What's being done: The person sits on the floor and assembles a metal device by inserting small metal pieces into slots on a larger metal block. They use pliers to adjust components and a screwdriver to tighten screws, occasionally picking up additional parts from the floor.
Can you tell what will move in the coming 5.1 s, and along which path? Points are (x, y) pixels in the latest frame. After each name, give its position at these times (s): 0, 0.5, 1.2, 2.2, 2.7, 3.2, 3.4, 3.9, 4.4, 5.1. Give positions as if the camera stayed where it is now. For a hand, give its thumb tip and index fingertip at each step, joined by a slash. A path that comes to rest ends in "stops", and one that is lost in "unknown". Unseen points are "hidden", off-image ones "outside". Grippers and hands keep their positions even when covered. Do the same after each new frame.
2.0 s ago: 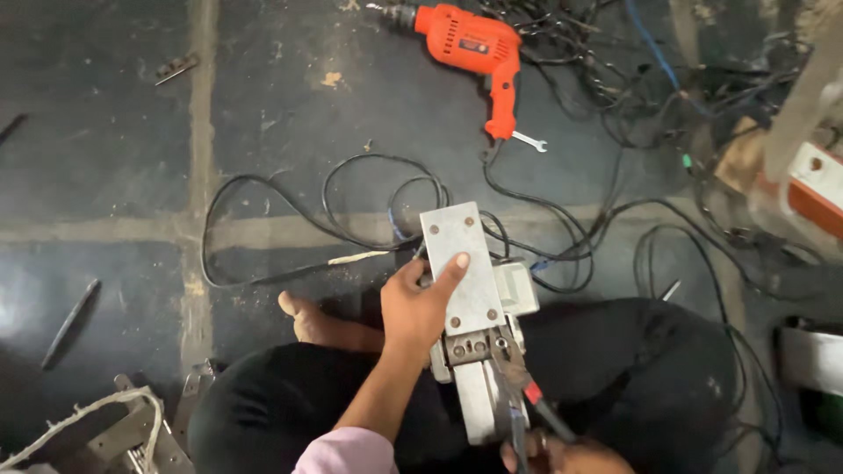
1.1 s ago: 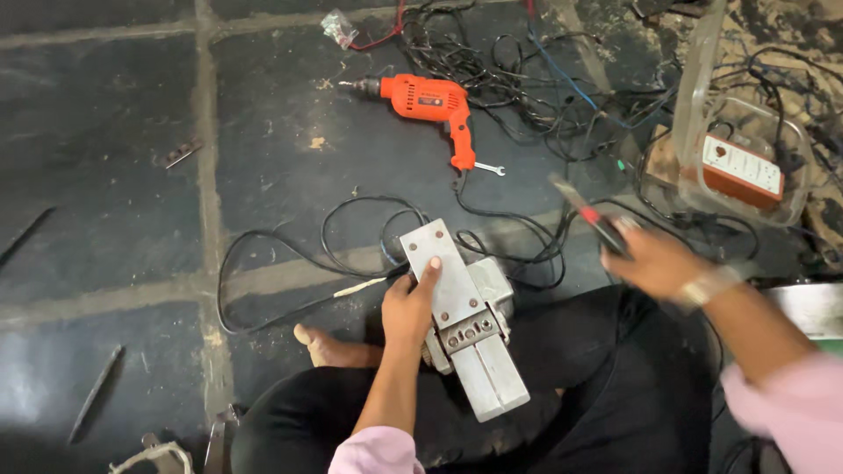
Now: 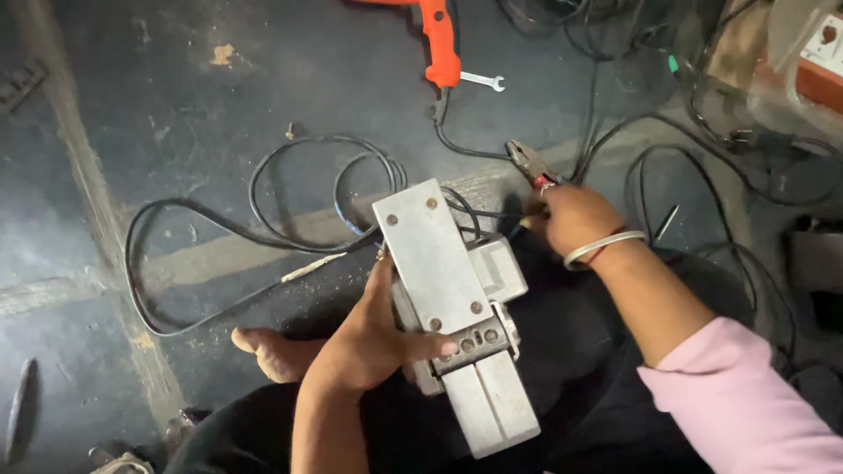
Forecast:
left hand: (452, 350)/(407, 241) (451, 337)/(393, 235) (458, 377)/(396, 244) (441, 380)/(396, 255) (438, 366)/(392, 256) (447, 369)/(390, 260) (442, 359)/(388, 262) (440, 361)/(388, 267) (439, 342)/(394, 269) (404, 271)/(386, 277)
right hand: (530, 218)/(534, 203) (485, 290)/(473, 211) (492, 301)/(471, 214) (508, 300)/(470, 218) (505, 307)/(466, 215) (502, 342)/(469, 212) (492, 339)/(466, 215) (496, 343)/(465, 216) (491, 330)/(462, 219) (493, 342)/(458, 220)

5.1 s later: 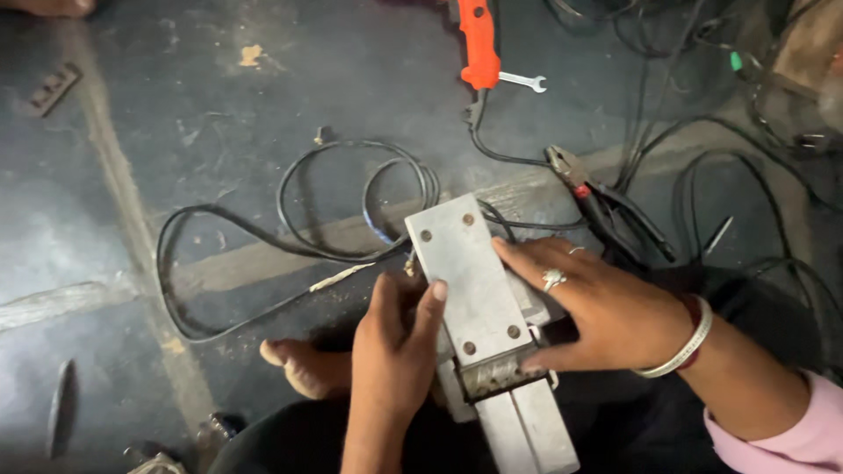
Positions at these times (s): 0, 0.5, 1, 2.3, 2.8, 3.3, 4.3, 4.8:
silver electric planer: (489, 333) (467, 346) (520, 323) hidden hidden (432, 271) (500, 276) (520, 244)
left hand: (439, 292)/(418, 294) (435, 290)/(425, 292) (516, 289)/(468, 293) unknown
right hand: (532, 369)/(498, 240) (663, 174)/(663, 140) (581, 208)/(557, 209) (762, 381)/(767, 368) (762, 431)/(775, 416) (659, 380)/(683, 351) (515, 193)/(506, 187) (543, 181)/(533, 185)

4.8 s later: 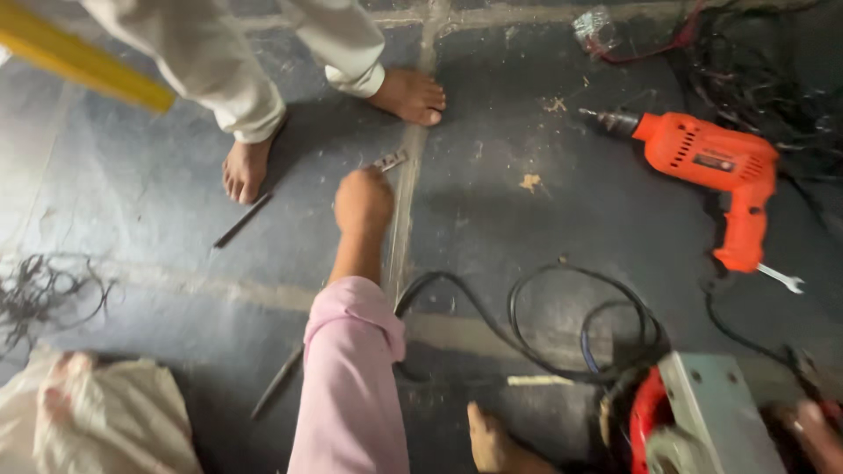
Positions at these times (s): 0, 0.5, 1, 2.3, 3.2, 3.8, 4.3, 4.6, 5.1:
silver electric planer: (711, 428) (699, 404) (677, 396) outside outside outside outside outside outside
slotted metal blade plate: (389, 162) (385, 163) (390, 193) outside (684, 467) outside outside outside outside
left hand: (386, 178)/(385, 176) (387, 162)/(380, 156) (383, 201)/(378, 196) outside (535, 394)/(527, 385) outside/(624, 397) outside/(633, 407) outside/(636, 407) outside/(637, 405)
right hand: (763, 377)/(738, 373) (717, 377)/(695, 376) (731, 369)/(702, 369) (755, 472)/(713, 454) outside/(684, 454) outside outside outside outside

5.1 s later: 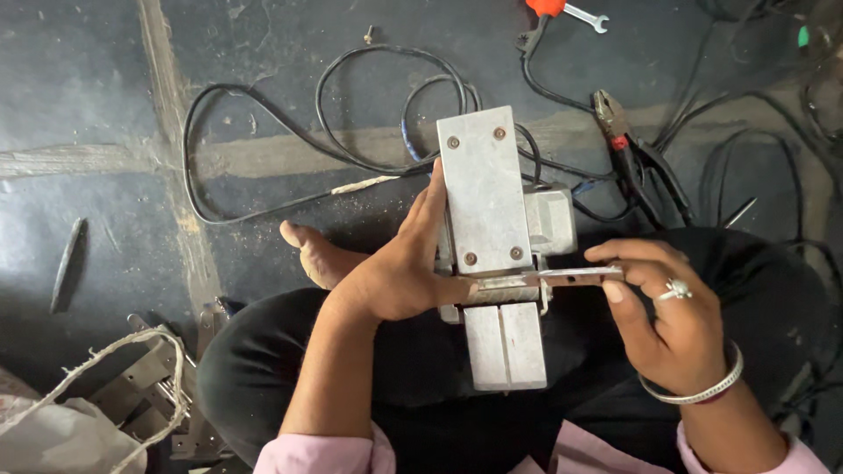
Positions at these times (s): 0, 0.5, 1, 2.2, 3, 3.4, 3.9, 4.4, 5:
silver electric planer: (493, 250) (492, 249) (492, 251) (501, 251) (507, 249) (506, 250) (505, 249) (488, 257) (471, 260)
slotted metal blade plate: (576, 276) (581, 286) (569, 295) (538, 207) (502, 192) stops
left hand: (471, 294)/(437, 157) (473, 294)/(434, 156) (474, 296)/(438, 155) (475, 287)/(448, 158) (477, 284)/(455, 159) (480, 292)/(462, 155) (471, 278)/(457, 158) (449, 279)/(456, 175) (439, 262)/(454, 178)
right hand: (608, 282)/(606, 275) (617, 292)/(623, 289) (607, 297)/(606, 283) (582, 213)/(571, 210) (548, 294)/(555, 263) (541, 271)/(555, 255) (536, 298)/(542, 281) (535, 298)/(541, 284) (593, 229)/(588, 220)

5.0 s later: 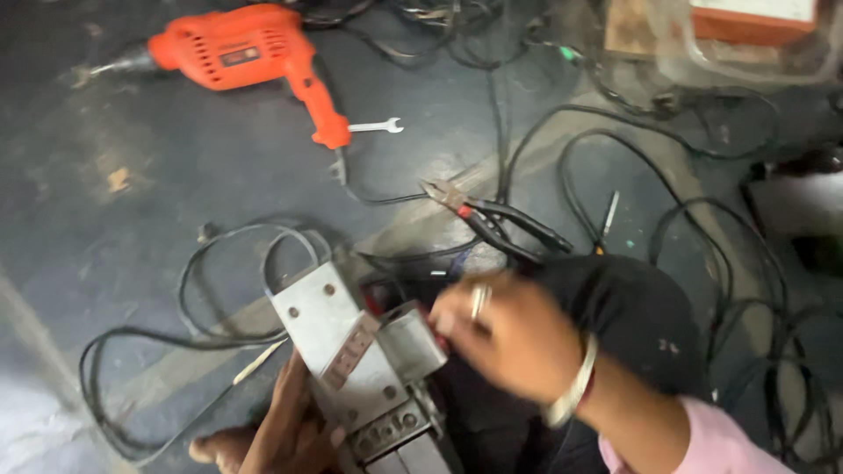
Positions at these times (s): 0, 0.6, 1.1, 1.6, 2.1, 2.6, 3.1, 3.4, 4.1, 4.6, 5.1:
silver electric planer: (369, 395) (361, 382) (367, 380) (376, 378) (379, 376) (376, 380) (378, 376) (376, 376) (374, 379) (372, 377) (364, 384)
small metal socket: hidden hidden (450, 321) (412, 415) (385, 429) (395, 425) (381, 431) (399, 417) (394, 425) (390, 413) (351, 448)
left hand: (338, 414)/(317, 327) (341, 405)/(300, 320) (347, 400)/(300, 308) (345, 394)/(302, 310) (348, 389)/(301, 307) (345, 393)/(301, 309) (345, 389)/(301, 307) (346, 387)/(299, 307) (347, 388)/(299, 308) (348, 388)/(298, 307) (323, 385)/(303, 313)
right hand: (447, 327)/(441, 319) (446, 253)/(447, 249) (463, 321)/(445, 306) (430, 424)/(419, 401) (407, 437)/(381, 426) (408, 440)/(389, 410) (402, 442)/(380, 431) (406, 428)/(398, 408) (405, 433)/(392, 413) (390, 420)/(384, 392) (369, 454)/(358, 441)

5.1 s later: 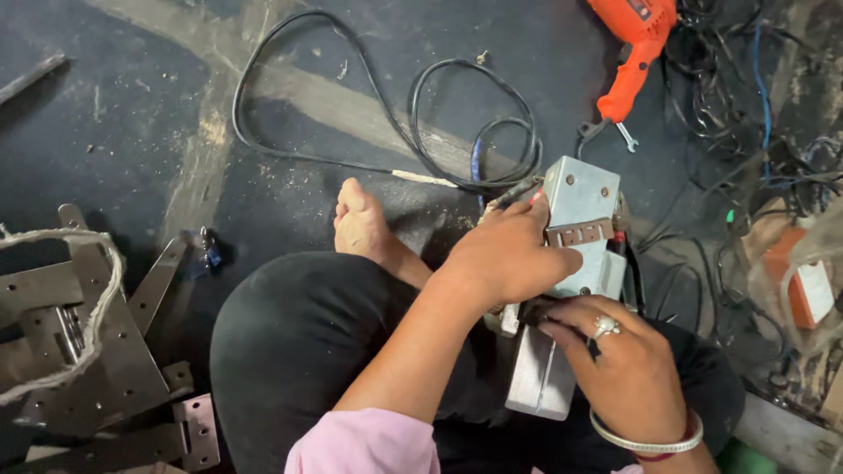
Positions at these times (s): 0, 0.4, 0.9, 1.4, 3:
small metal socket: (533, 313) (534, 315) (533, 313) (541, 312) (643, 307)
right hand: (552, 328)/(555, 314) (550, 332)/(557, 308) (545, 328)/(551, 311) (549, 326)/(561, 308) (663, 303)/(650, 290)

